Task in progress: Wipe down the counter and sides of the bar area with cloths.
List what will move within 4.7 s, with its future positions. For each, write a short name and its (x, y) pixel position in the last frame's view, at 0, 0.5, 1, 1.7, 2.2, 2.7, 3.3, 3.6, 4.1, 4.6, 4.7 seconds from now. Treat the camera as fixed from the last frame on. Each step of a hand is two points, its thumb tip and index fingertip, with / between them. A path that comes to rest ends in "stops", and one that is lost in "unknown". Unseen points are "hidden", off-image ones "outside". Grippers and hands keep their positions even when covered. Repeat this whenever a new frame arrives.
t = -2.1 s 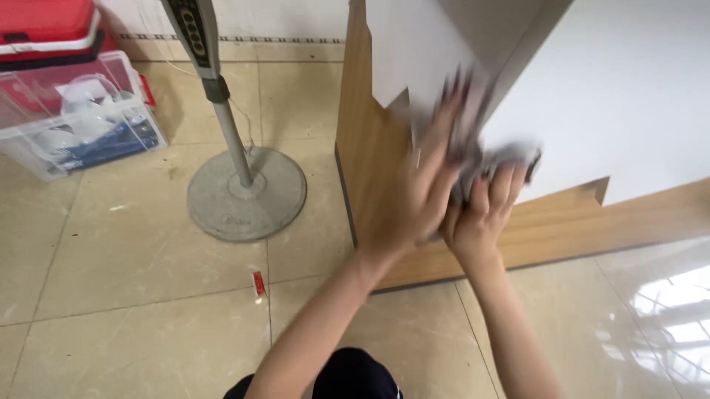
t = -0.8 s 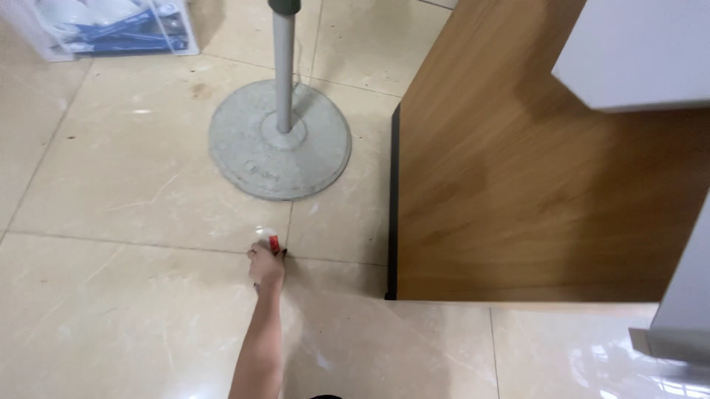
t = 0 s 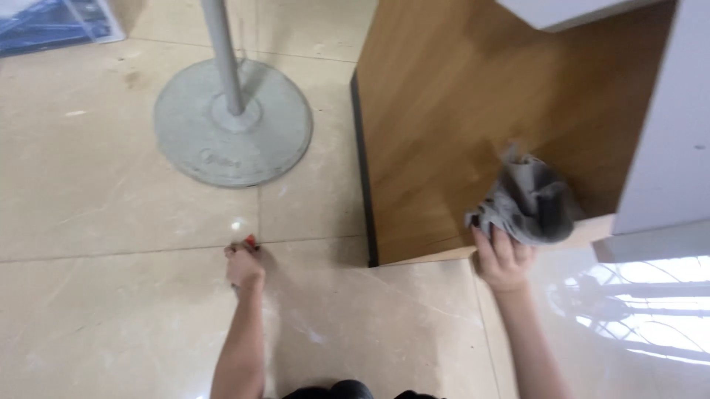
brownish-grey cloth: (240, 247) (272, 287) (475, 251) (480, 170) (373, 257) hidden hidden hidden hidden hidden hidden
grey-green cloth: (527, 205) (536, 245) (511, 285) (541, 271) (418, 321) hidden hidden hidden hidden hidden hidden
small red wrapper: (251, 241) (283, 235) (541, 220) (515, 147) (367, 181) hidden hidden hidden hidden hidden hidden
left hand: (254, 252)/(243, 249) (282, 243)/(276, 236) (473, 208)/(475, 189) (466, 146)/(463, 128) (329, 188)/(333, 187) unknown
right hand: (481, 241)/(475, 229) (494, 264)/(510, 261) (497, 293)/(528, 290) (503, 264)/(543, 253) (412, 350)/(431, 318) unknown

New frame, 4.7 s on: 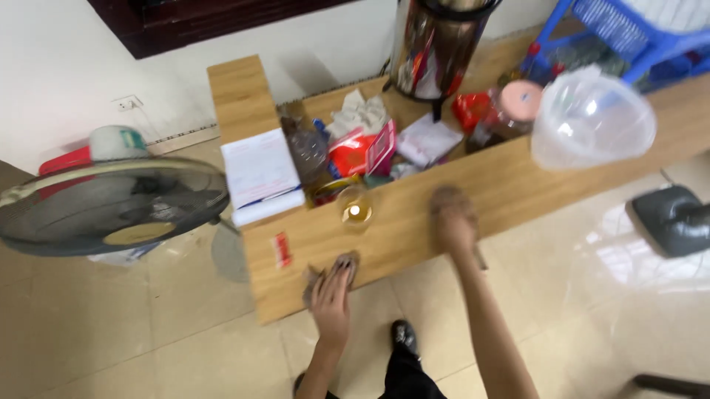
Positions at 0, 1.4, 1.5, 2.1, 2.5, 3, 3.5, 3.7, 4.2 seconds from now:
brownish-grey cloth: (335, 272) (398, 229) (398, 226) (497, 172) (491, 181) (493, 202) (545, 176) (596, 150) (690, 105)
grey-green cloth: (449, 208) (456, 191) (463, 185) (618, 190) (625, 121) (621, 118) (675, 104) (676, 116) outside
left hand: (346, 280)/(347, 264) (413, 254)/(407, 237) (414, 252)/(407, 236) (508, 189)/(503, 177) (506, 190)/(501, 183) (507, 200)/(496, 190) (558, 186)/(549, 179) (604, 160)/(596, 152) (692, 113)/(701, 95)
right hand: (438, 217)/(441, 197) (448, 201)/(446, 181) (454, 192)/(455, 172) (626, 182)/(627, 168) (608, 134)/(612, 114) (614, 136)/(612, 113) (666, 123)/(667, 100) (686, 122)/(671, 103) outside

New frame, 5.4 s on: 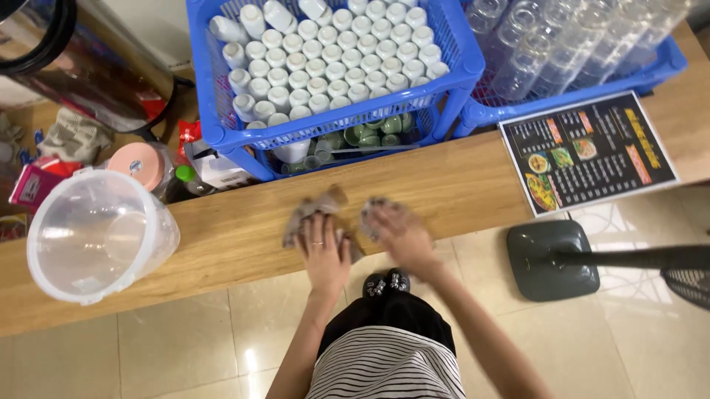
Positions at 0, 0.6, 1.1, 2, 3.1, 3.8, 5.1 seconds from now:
brownish-grey cloth: (316, 215) (293, 220) (293, 193) (346, 172) (335, 211) (295, 226) (192, 265)
grey-green cloth: (379, 219) (400, 183) (409, 198) (450, 207) (388, 203) (368, 208) (262, 247)
left hand: (345, 240)/(326, 217) (322, 242)/(297, 219) (315, 209)/(311, 196) (360, 201)/(362, 181) (351, 224)/(341, 203) (307, 229)/(294, 218) (203, 270)/(186, 255)
right hand: (387, 232)/(371, 207) (383, 190)/(386, 164) (396, 204)/(394, 183) (444, 217)/(445, 195) (385, 220)/(378, 196) (369, 220)/(353, 205) (270, 255)/(251, 241)

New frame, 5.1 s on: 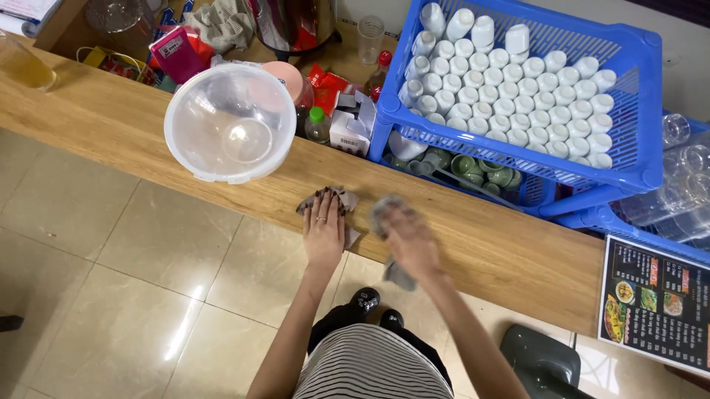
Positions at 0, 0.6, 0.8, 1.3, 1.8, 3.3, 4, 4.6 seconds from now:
brownish-grey cloth: (333, 206) (349, 190) (445, 236) (455, 223) (384, 202) (390, 260) (390, 245) (380, 242)
grey-green cloth: (390, 224) (487, 238) (487, 254) (491, 256) (431, 214) (451, 252) (458, 248) (413, 245)
left hand: (339, 215)/(333, 195) (369, 207)/(354, 184) (441, 248)/(442, 222) (453, 242)/(454, 225) (381, 213)/(382, 197) (386, 261)/(390, 258) (395, 245)/(388, 237) (384, 238)/(381, 236)
right hand: (392, 234)/(384, 213) (469, 251)/(472, 230) (485, 270)/(492, 252) (488, 271)/(498, 251) (432, 230)/(439, 209) (444, 253)/(448, 246) (437, 249)/(443, 243) (414, 252)/(408, 240)

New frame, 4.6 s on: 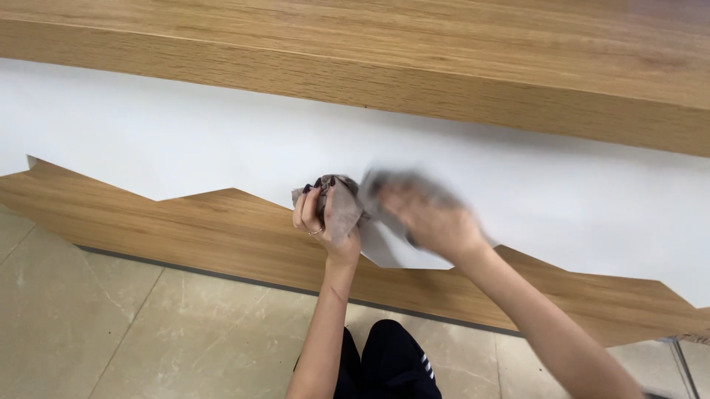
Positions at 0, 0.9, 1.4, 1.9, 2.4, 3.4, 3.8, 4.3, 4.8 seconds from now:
brownish-grey cloth: (338, 204) (394, 199) (408, 217) (400, 213) (391, 201) (359, 189) (354, 192) (307, 189) (268, 151)
grey-green cloth: (405, 197) (498, 187) (623, 198) outside outside (412, 250) (425, 258) (420, 244) (540, 228)
left hand: (347, 197)/(338, 187) (402, 203)/(398, 181) (407, 237)/(407, 198) (391, 226)/(408, 203) (406, 193)/(411, 192) (380, 199)/(357, 171) (378, 200)/(349, 178) (347, 198)/(325, 177) (333, 163)/(313, 155)
right hand: (411, 211)/(394, 189) (496, 198)/(504, 174) (574, 216)/(610, 202) outside (686, 198)/outside (414, 252)/(399, 243) (426, 267)/(411, 257) (421, 254)/(409, 237) (501, 235)/(542, 225)

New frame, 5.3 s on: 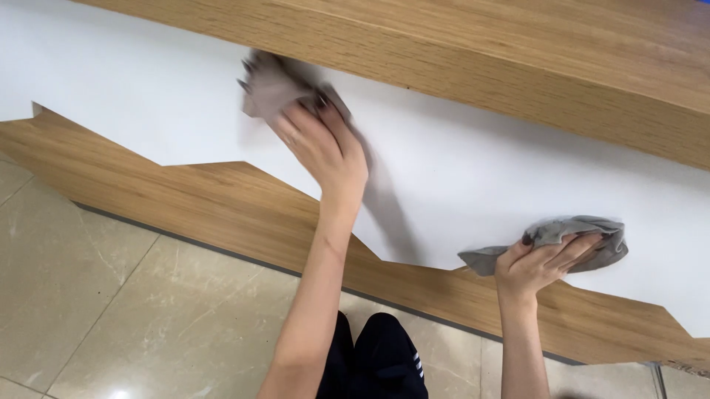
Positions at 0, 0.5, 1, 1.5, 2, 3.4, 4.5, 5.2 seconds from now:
brownish-grey cloth: (283, 89) (310, 97) (277, 134) (271, 172) (309, 214) (283, 278) (260, 298) (264, 297)
grey-green cloth: (566, 242) (568, 248) (580, 250) (586, 255) (586, 258) (282, 218) (318, 249) (363, 245)
left hand: (346, 110)/(317, 88) (346, 132)/(308, 103) (338, 158)/(319, 144) (332, 181)/(313, 179) (342, 214)/(349, 220) (278, 285)/(278, 272) (252, 308)/(255, 292) (252, 308)/(257, 292)
right hand: (526, 242)/(571, 236) (531, 247)/(576, 245) (539, 254)/(577, 250) (544, 252)/(589, 252) (545, 256)/(592, 257) (295, 234)/(269, 210) (317, 249)/(308, 238) (353, 251)/(351, 243)

